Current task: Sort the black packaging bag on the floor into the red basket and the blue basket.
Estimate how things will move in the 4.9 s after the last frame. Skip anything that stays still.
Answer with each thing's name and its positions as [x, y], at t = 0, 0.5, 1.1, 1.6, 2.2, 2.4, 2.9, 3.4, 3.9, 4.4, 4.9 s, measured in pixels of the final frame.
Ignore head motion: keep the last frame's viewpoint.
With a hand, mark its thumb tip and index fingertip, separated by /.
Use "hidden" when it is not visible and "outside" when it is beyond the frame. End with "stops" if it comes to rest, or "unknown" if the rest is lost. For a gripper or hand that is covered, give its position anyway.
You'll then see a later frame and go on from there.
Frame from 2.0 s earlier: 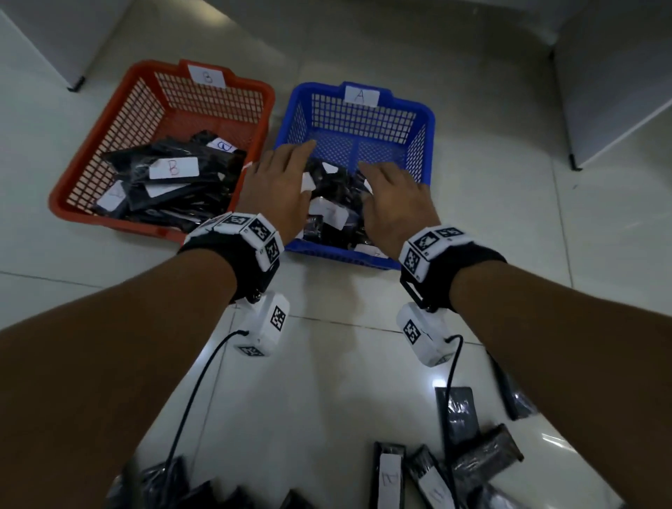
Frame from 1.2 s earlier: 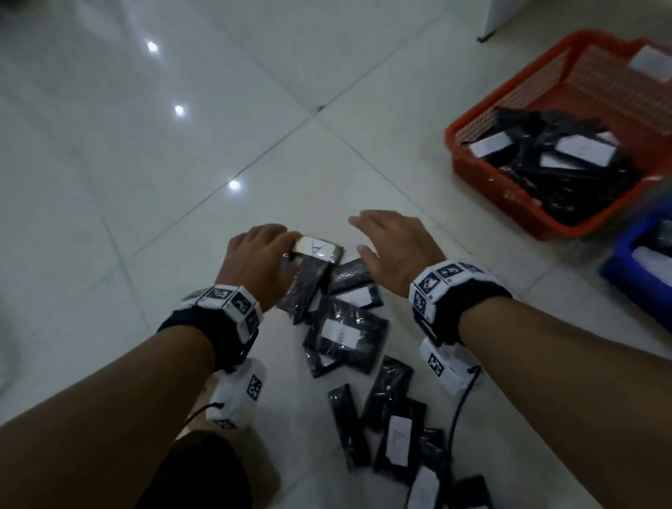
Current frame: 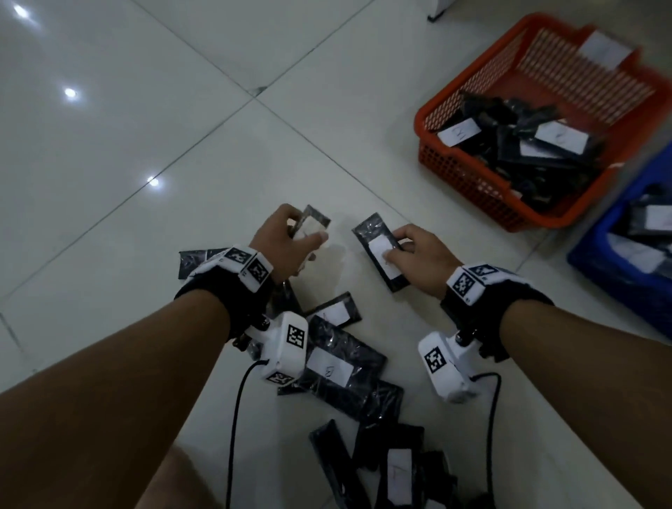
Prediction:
small pale bag labeled A: [310, 228] [453, 207] outside hidden hidden hidden hidden hidden outside stops
black bag with white label: [380, 252] [541, 225] outside hidden hidden hidden hidden hidden hidden hidden hidden
left hand: [325, 232]/[306, 227] [483, 195]/[462, 212] outside outside outside outside outside outside outside outside outside
right hand: [381, 252]/[383, 248] [515, 231]/[543, 229] outside outside outside outside outside outside outside outside outside

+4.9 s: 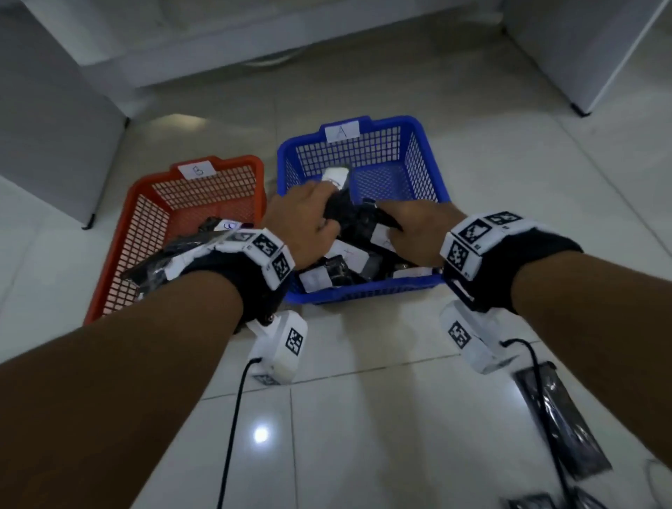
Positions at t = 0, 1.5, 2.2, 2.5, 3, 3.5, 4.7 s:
black bag with blue letter A: [338, 208] hidden [321, 219] [321, 219] [321, 219] [321, 219] hidden
glossy black bag with white label: [378, 228] hidden [405, 231] stops
long glossy black bag: [562, 420] [523, 390] [248, 253] [164, 249] hidden hidden hidden
slim black bag labeled B: hidden [596, 502] [343, 296] [208, 287] [148, 263] hidden hidden
left hand: [334, 222]/[334, 199] [530, 408]/[512, 401] [255, 270]/[248, 260] [156, 263]/[161, 241] [129, 253]/[111, 213] [170, 272]/[178, 242] outside
right hand: [379, 227]/[373, 207] outside/[618, 504] [342, 308]/[351, 285] [218, 289]/[215, 263] [166, 262]/[159, 238] [200, 275]/[208, 232] outside

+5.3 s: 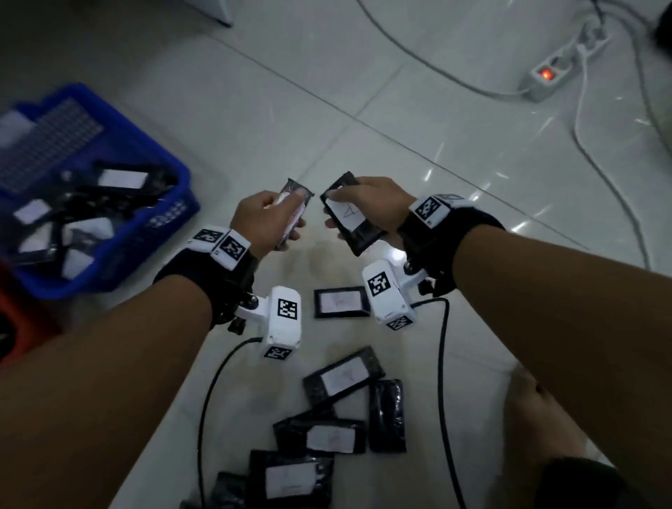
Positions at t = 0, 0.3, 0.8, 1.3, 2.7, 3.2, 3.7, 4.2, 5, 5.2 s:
small shiny black bag: [291, 210] [67, 193] outside outside hidden hidden hidden hidden hidden hidden
shiny black bag labeled A: [351, 213] [154, 197] outside hidden hidden hidden hidden hidden hidden hidden
black bag labeled A: [343, 376] [343, 376] [343, 376] hidden [347, 368] [141, 303] outside outside [70, 186] [76, 185]
short black bag labeled B: [342, 302] [342, 302] [342, 302] [342, 302] [333, 300] [215, 267] outside outside hidden hidden
left hand: [302, 189]/[301, 209] [81, 181]/[72, 192] outside outside [341, 387]/[324, 363] [157, 311]/[144, 303] outside outside [75, 182]/[34, 146] [87, 189]/[64, 172]
right hand: [329, 196]/[332, 205] [117, 194]/[135, 190] outside [14, 238]/outside [336, 317]/[333, 285] [213, 282]/[214, 259] outside outside [160, 180]/[183, 167] [170, 186]/[181, 155]

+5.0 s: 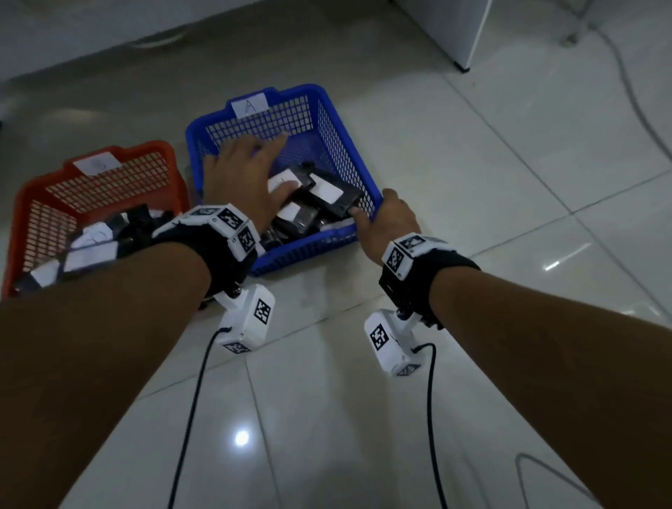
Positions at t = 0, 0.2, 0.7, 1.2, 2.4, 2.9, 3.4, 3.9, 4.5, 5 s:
black bag labeled A: [286, 183] [297, 189] hidden hidden hidden hidden hidden hidden hidden hidden
black bag labeled B: outside outside outside outside [159, 368] [181, 234] [205, 195] [93, 236] hidden hidden
black bag with white label: hidden hidden hidden outside [261, 386] [308, 181] [281, 127] hidden hidden hidden
left hand: [292, 182]/[279, 138] [306, 197]/[293, 172] outside/[371, 481] outside [149, 364]/[172, 360] [189, 230]/[189, 241] [207, 191]/[202, 200] [92, 240]/[80, 228] [46, 364]/[13, 337] outside
right hand: [356, 205]/[377, 199] [366, 218]/[387, 190] [378, 449]/[368, 423] outside [217, 353]/[233, 363] [292, 191]/[296, 190] [277, 130]/[269, 127] [240, 190]/[218, 158] [145, 282]/[146, 257] outside

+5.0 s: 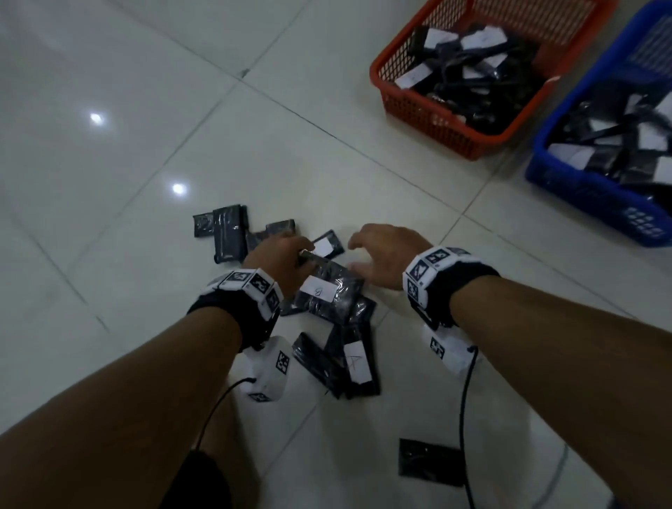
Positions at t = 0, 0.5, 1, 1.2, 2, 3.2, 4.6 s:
small black bag labeled A: [324, 247] [328, 242] [344, 238] [360, 209] outside outside hidden
wide black bag labeled B: [324, 290] [329, 285] [398, 236] [422, 206] outside hidden hidden
small glossy black bag: [277, 231] [277, 231] [277, 231] [277, 231] hidden hidden [312, 235]
left hand: [312, 263]/[312, 251] [329, 242]/[320, 230] [344, 252]/[330, 238] [357, 219]/[347, 209] outside outside [304, 245]/[321, 224]
right hand: [346, 265]/[349, 248] [341, 301]/[348, 272] [405, 245]/[414, 232] [427, 215]/[440, 201] outside outside [376, 267]/[369, 238]

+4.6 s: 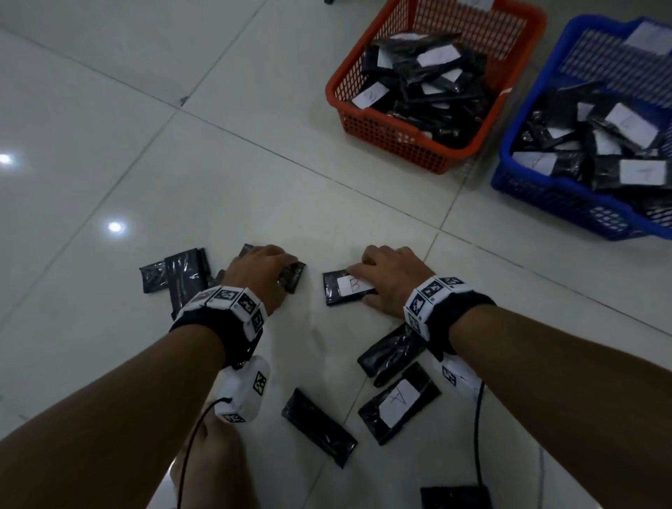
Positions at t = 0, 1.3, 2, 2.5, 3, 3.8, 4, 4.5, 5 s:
small glossy black bag: [286, 272] [460, 13] [423, 17] hidden hidden hidden hidden hidden hidden
black bag with red letter B: [348, 285] [526, 73] [450, 37] hidden hidden hidden hidden hidden hidden
broad black bag labeled A: [188, 277] hidden hidden hidden [191, 267] [262, 230] [303, 181] [435, 101] [380, 24]
small black bag with white label: hidden [285, 308] hidden hidden [231, 296] [305, 167] [383, 111] [612, 83] outside
left hand: [279, 285]/[294, 259] [456, 56]/[432, 50] [415, 34]/outside [300, 90]/[288, 61] [201, 271]/[190, 259] [260, 198]/[279, 217] [319, 138]/[325, 166] [443, 114]/[434, 112] [402, 31]/[372, 40]
right hand: [361, 298]/[349, 267] [550, 81]/[546, 60] [465, 34]/outside [341, 80]/[350, 38] [233, 289]/[243, 263] [321, 190]/[323, 170] [380, 143]/[381, 117] [581, 109]/[582, 96] [448, 27]/[443, 9]

